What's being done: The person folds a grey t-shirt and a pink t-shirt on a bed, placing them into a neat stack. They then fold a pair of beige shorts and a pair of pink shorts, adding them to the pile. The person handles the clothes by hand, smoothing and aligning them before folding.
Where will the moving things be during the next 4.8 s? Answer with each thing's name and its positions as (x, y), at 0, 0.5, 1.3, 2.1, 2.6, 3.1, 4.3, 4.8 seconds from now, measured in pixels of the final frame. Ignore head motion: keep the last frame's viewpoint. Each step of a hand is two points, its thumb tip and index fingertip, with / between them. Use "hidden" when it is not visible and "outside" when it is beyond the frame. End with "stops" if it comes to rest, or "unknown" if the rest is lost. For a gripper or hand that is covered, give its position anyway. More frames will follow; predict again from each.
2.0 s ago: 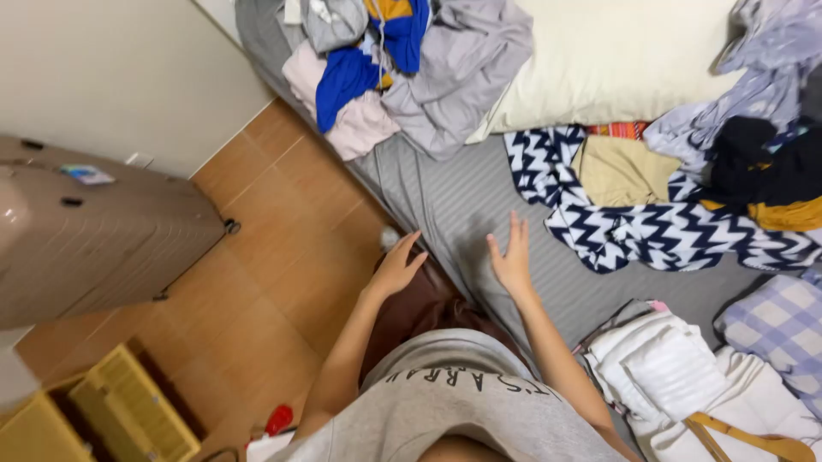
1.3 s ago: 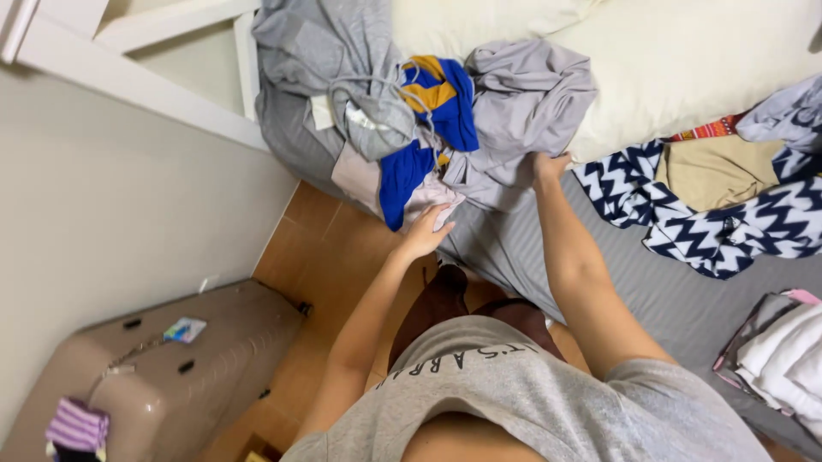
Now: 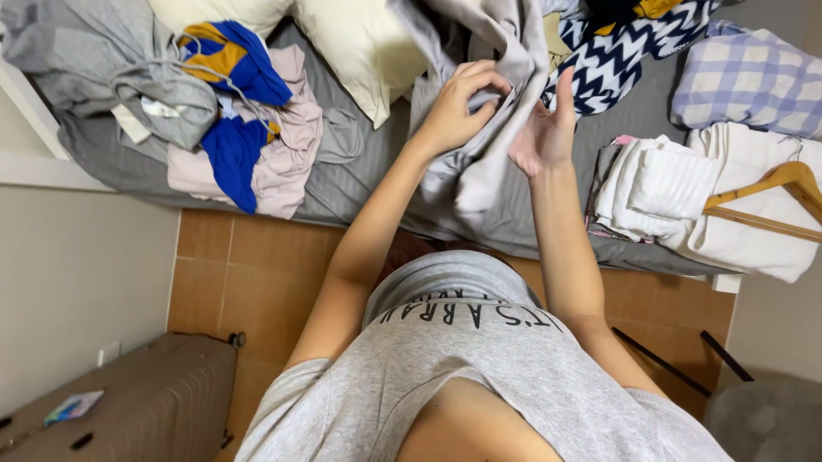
light grey cloth: (488, 103) (473, 161) (487, 160) (518, 158) (507, 173) (511, 157) (511, 147) (508, 118)
left hand: (492, 106)/(502, 88) (494, 163)/(474, 104) (440, 130)/(455, 109) (385, 97)/(380, 86) (453, 132)/(451, 137) (491, 121)/(494, 118) (462, 35)/(459, 27) outside
right hand: (562, 78)/(502, 78) (499, 134)/(469, 137) (521, 127)/(512, 119) (621, 133)/(638, 139) (572, 130)/(563, 137) (528, 145)/(560, 101) (545, 152)/(558, 135) (631, 80)/(632, 105)

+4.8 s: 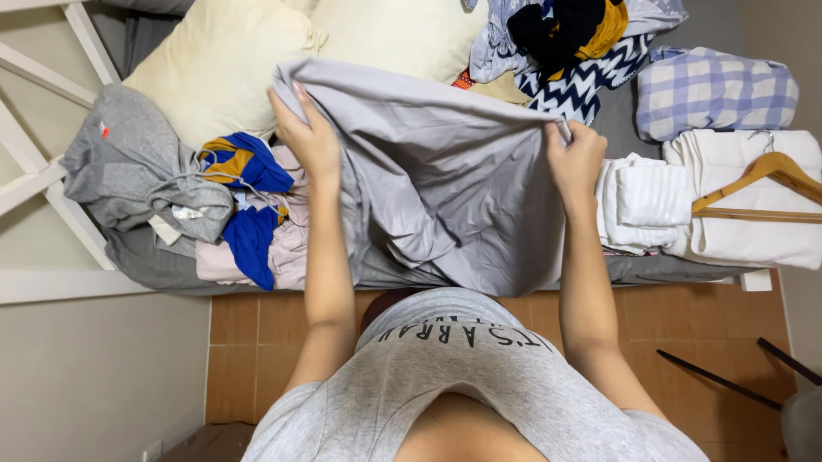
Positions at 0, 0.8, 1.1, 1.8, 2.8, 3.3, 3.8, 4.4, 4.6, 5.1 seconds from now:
light grey cloth: (443, 173) (461, 177) (471, 185) (496, 160) (454, 162) (468, 131) (493, 150) (454, 193) (459, 171) (427, 233)
left hand: (298, 88)/(278, 81) (454, 153)/(443, 135) (422, 120)/(415, 104) (466, 152)/(461, 136) (425, 142)/(438, 128) (346, 83)/(352, 60) (412, 168)/(402, 117) (386, 171)/(386, 150) (402, 191)/(384, 158) (386, 180)/(389, 179)
right hand: (552, 121)/(561, 140) (469, 207)/(472, 169) (550, 207)/(544, 199) (499, 146)/(488, 144) (538, 164)/(584, 117) (591, 124)/(598, 100) (623, 106)/(620, 99) (532, 169)/(527, 160) (550, 177)/(546, 166) (504, 215)/(503, 213)

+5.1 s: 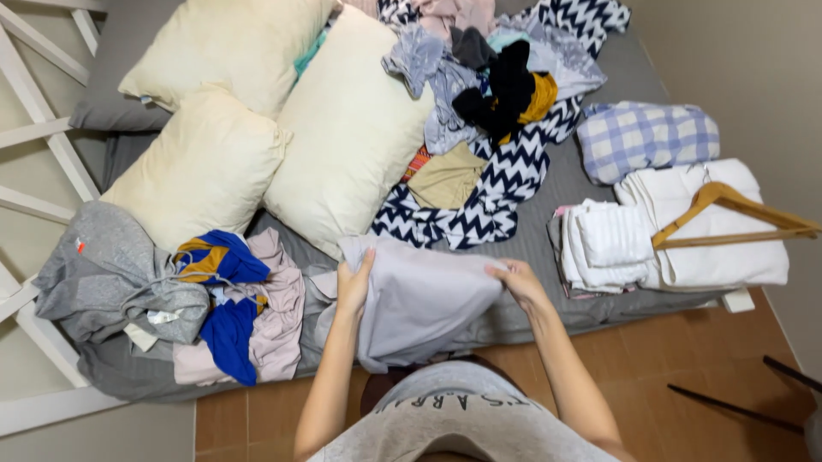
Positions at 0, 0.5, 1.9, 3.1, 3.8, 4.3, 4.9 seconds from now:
light grey cloth: (417, 295) (446, 193) (440, 293) (453, 313) (455, 302) (447, 319) (447, 316)
left hand: (372, 251)/(374, 250) (369, 189)/(371, 191) (396, 318)/(376, 319) (412, 308)/(384, 313) (401, 318)/(401, 321) (390, 310)/(376, 305) (449, 319)/(438, 299)
right hand: (487, 268)/(486, 266) (530, 199)/(537, 183) (484, 289)/(502, 296) (487, 298)/(517, 301) (502, 295)/(504, 290) (495, 299)/(500, 317) (458, 314)/(461, 294)

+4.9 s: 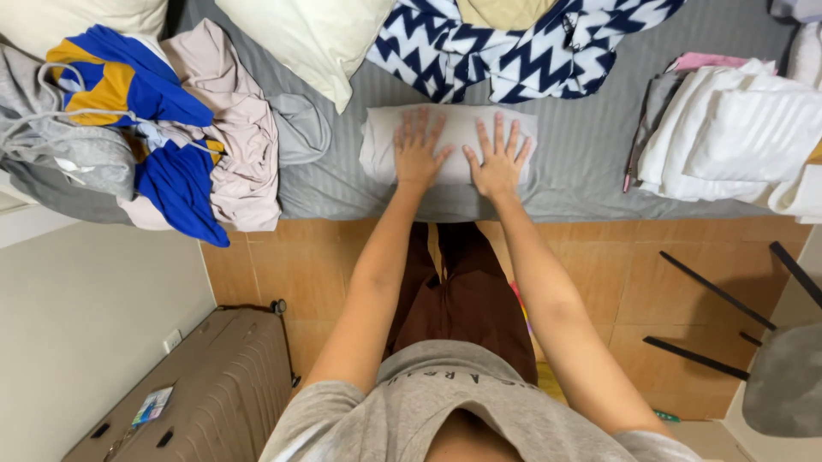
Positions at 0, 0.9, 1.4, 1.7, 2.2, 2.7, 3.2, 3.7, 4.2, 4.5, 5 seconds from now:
light grey cloth: (450, 144) (486, 184) (604, 263) (745, 307) outside outside outside outside outside stops
left hand: (452, 145)/(443, 114) (417, 146)/(403, 149) (564, 200)/(541, 188) (700, 248)/(667, 230) (820, 191)/(769, 179) outside outside outside outside (812, 200)/(785, 170) (630, 301)/(600, 286)
right hand: (463, 148)/(476, 118) (549, 205)/(568, 197) (661, 332)/(675, 316) outside outside outside outside outside outside outside (621, 290)/(606, 254)

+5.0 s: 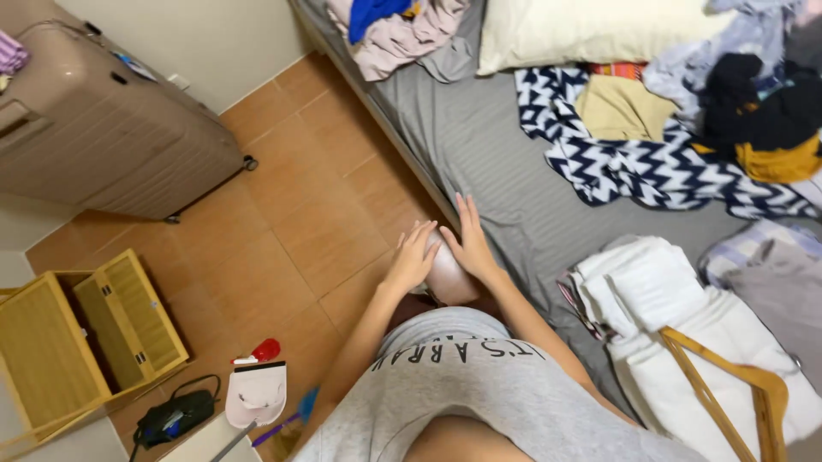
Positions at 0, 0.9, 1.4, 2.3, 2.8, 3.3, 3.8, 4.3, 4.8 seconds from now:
pale pink cloth: (405, 36) (405, 36) (405, 36) (405, 36) (405, 36) (420, 8) (411, 16) (398, 8) outside
blue and yellow garment: (379, 10) (379, 10) (379, 10) outside outside outside outside outside outside
left hand: (438, 244)/(434, 221) (357, 30)/(356, 14) outside outside outside outside outside outside outside
right hand: (442, 227)/(460, 192) (397, 21)/outside outside outside outside (431, 2)/(425, 18) (417, 28)/(444, 49) (409, 39)/(415, 45) outside

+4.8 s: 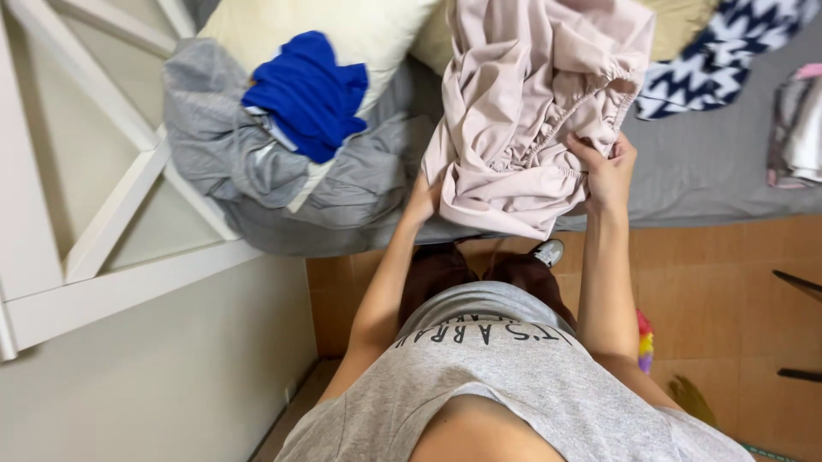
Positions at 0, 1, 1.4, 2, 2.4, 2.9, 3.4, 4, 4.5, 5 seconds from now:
pale pink cloth: (533, 115) (751, 120) (718, 143) (681, 147) (675, 149) (659, 152) (686, 187) (665, 180) (681, 130) (623, 80)
left hand: (450, 175)/(441, 153) (694, 172)/(703, 168) (634, 167)/(635, 145) (704, 221)/(684, 195) (655, 161)/(622, 166) (702, 205)/(761, 134) (596, 237)/(613, 214) (533, 241)/(538, 229) (558, 158)/(575, 141) (587, 100)/(580, 69)
right hand: (571, 140)/(580, 125) (779, 161)/(806, 138) (799, 124)/(802, 109) (693, 155)/(669, 149) (723, 138)/(718, 119) (712, 180)/(698, 166) (815, 214)/(798, 213) outside outside (712, 58)/(752, 40)

